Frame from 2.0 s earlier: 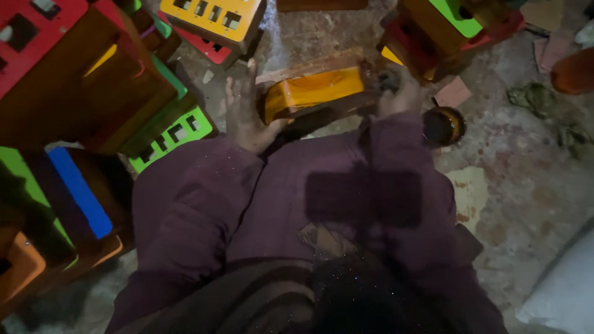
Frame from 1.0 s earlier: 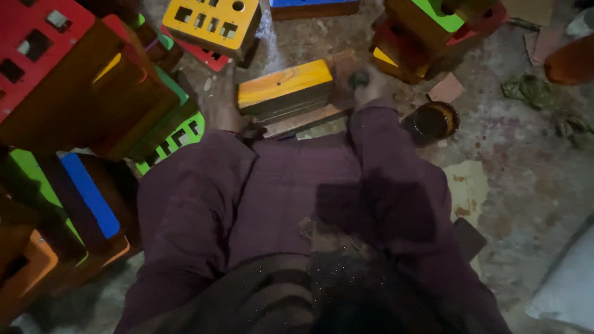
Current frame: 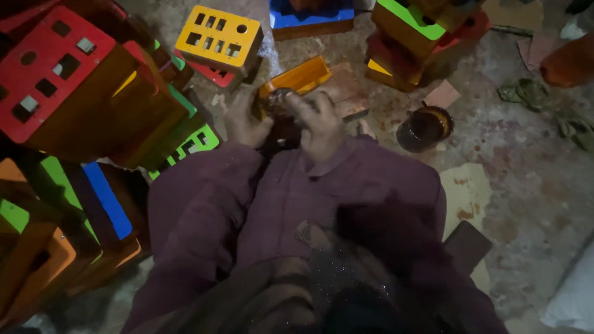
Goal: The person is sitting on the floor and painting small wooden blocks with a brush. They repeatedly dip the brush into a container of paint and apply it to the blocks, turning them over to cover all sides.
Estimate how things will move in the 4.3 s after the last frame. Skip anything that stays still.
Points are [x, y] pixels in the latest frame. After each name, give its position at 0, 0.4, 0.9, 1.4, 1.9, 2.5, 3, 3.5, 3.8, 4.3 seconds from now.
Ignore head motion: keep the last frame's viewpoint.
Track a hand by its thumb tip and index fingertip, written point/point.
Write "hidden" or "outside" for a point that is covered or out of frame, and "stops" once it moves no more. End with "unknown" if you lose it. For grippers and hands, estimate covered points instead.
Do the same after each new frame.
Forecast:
wooden switch box with yellow face: [293, 88] [302, 99] [279, 85] [35, 82] [53, 57] [53, 57] [53, 57] [53, 57] [53, 57] hidden
wooden switch box with yellow face: [220, 42] [220, 42] [220, 42] [220, 42] [221, 42] [268, 44] [300, 83] [312, 78] [318, 78] [312, 85]
dark paint-soaked rag brush: [281, 100] [276, 100] [381, 75] [385, 66] [376, 81] [372, 83] [437, 72] [452, 91] [461, 102] [476, 121]
left hand: [277, 115]/[258, 88] [278, 125]/[267, 96] [269, 108]/[245, 64] [81, 54]/outside [258, 83]/[251, 63] [263, 64]/[253, 32] [297, 109]/[254, 66] [303, 115]/[280, 89] [310, 115]/[288, 88] [303, 120]/[287, 100]
right hand: [318, 117]/[302, 87] [318, 119]/[306, 97] [391, 78]/[390, 56] [395, 70]/[392, 51] [389, 88]/[389, 67] [383, 91]/[382, 68] [437, 73]/[444, 52] [457, 117]/[456, 106] [463, 124]/[460, 116] [505, 108]/[486, 102]

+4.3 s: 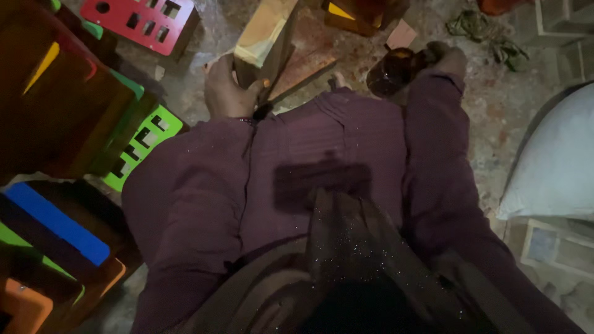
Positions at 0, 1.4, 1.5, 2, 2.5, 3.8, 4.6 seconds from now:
wooden switch box with yellow face: [266, 39] [267, 43] [266, 44] [263, 44] [263, 50] [263, 43] [261, 45]
dark paint-soaked rag brush: [425, 58] [423, 68] [424, 70] [428, 62] [433, 58] [426, 64] [428, 65]
left hand: [264, 82]/[240, 60] [264, 80]/[234, 60] [266, 79]/[235, 54] [275, 76]/[225, 40] [273, 76]/[230, 43] [269, 75]/[231, 46] [264, 75]/[231, 56]
right hand: [450, 41]/[432, 38] [437, 62]/[436, 54] [436, 68]/[435, 60] [432, 82]/[440, 74] [434, 70]/[437, 67] [452, 39]/[449, 51] [431, 84]/[436, 78]

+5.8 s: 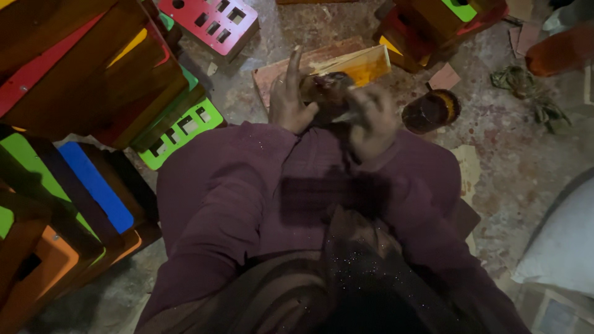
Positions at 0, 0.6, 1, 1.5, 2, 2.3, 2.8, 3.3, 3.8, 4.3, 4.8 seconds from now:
wooden switch box with yellow face: [348, 74] [337, 83] [339, 76] [313, 43] [321, 34] [321, 62] [317, 74] [316, 72] [299, 72] [299, 70] [303, 53]
dark paint-soaked rag brush: [329, 90] [384, 72] [399, 63] [414, 60] [409, 55] [375, 51] [373, 56] [383, 63] [361, 59] [346, 61] [355, 43]
left hand: [311, 102]/[296, 49] [313, 104]/[289, 49] [305, 98]/[277, 42] [305, 69]/[282, 38] [329, 8]/outside [299, 79]/[278, 16] [290, 99]/[256, 46] [285, 96]/[253, 41] [259, 98]/[235, 42] [284, 93]/[272, 31] [292, 67]/[276, 31]
right hand: [369, 117]/[361, 87] [394, 86]/[392, 68] [402, 72]/[411, 56] [414, 67]/[425, 50] [407, 56]/[422, 37] [378, 60]/[390, 41] [374, 68]/[376, 37] [393, 71]/[394, 42] [365, 64]/[362, 45] [356, 60]/[356, 39] [364, 69]/[367, 35]

